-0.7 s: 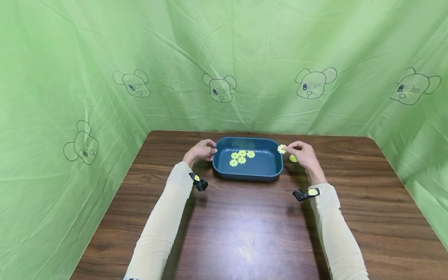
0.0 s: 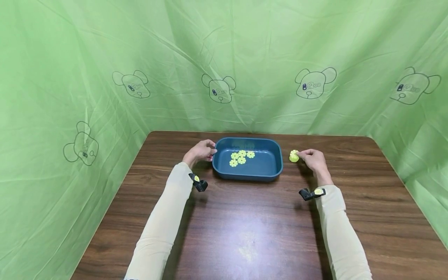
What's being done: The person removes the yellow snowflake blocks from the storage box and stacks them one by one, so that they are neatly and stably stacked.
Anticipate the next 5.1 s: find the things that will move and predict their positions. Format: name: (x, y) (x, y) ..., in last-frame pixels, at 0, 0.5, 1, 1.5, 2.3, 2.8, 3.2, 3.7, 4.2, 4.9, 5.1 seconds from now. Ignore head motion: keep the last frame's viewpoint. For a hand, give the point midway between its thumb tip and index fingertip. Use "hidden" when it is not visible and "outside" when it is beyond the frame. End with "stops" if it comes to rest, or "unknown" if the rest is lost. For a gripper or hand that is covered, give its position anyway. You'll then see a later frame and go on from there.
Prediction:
right hand: (299, 154) (300, 156) (302, 154) (301, 144) (280, 139) (267, 140) (257, 145) (252, 149) (250, 152) (253, 160) (252, 159)

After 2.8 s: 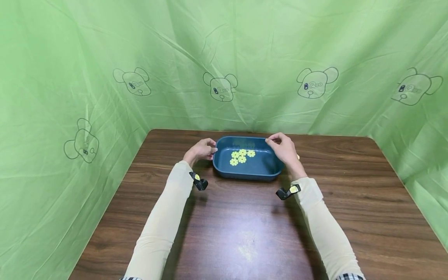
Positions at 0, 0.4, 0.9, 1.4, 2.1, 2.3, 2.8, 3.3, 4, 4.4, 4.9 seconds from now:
yellow snowflake block: (251, 153) (251, 153) (251, 153) (251, 154) (250, 156) (249, 157) (249, 153) (254, 144) (269, 141) (276, 142) (288, 147)
right hand: (268, 139) (258, 144) (253, 148) (251, 151) (253, 159) (253, 159) (253, 153) (259, 144) (274, 142) (282, 143) (293, 148)

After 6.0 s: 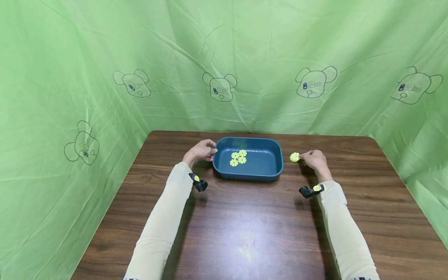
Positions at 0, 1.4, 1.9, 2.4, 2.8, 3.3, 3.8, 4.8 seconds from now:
right hand: (302, 158) (298, 142) (279, 140) (260, 145) (252, 150) (245, 156) (243, 160) (248, 156)

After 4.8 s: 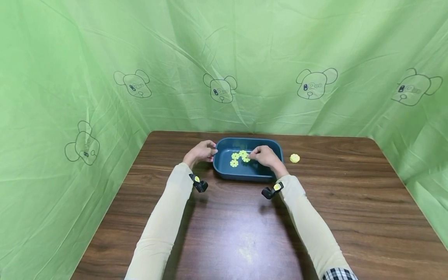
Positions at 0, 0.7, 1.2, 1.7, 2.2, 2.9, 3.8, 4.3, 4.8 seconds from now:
yellow snowflake block: (246, 158) (258, 146) (271, 145) (282, 147) (293, 151) (295, 157) stops
right hand: (249, 157) (263, 146) (276, 144) (286, 148) (298, 152) (301, 157) (302, 157) (303, 144) (290, 137)

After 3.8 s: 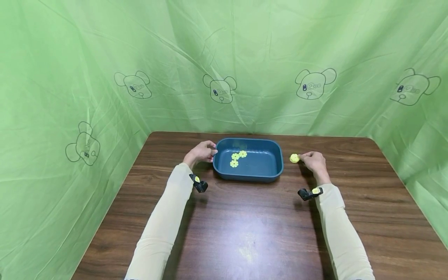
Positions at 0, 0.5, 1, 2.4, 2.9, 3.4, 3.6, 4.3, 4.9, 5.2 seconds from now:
right hand: (301, 157) (303, 144) (290, 137) (250, 149) (244, 152) (242, 153) (243, 156) (246, 161) (247, 156) (249, 153)

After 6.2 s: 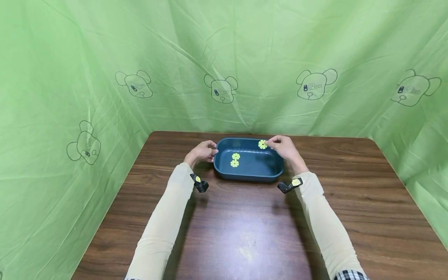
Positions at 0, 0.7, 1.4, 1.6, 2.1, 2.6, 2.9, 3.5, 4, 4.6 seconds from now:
yellow snowflake block: (262, 144) (277, 143) (289, 149) (292, 151) (297, 156) stops
right hand: (266, 143) (281, 143) (294, 148) (297, 151) (301, 156) (302, 157) (302, 156) (303, 156) (301, 147) (281, 140)

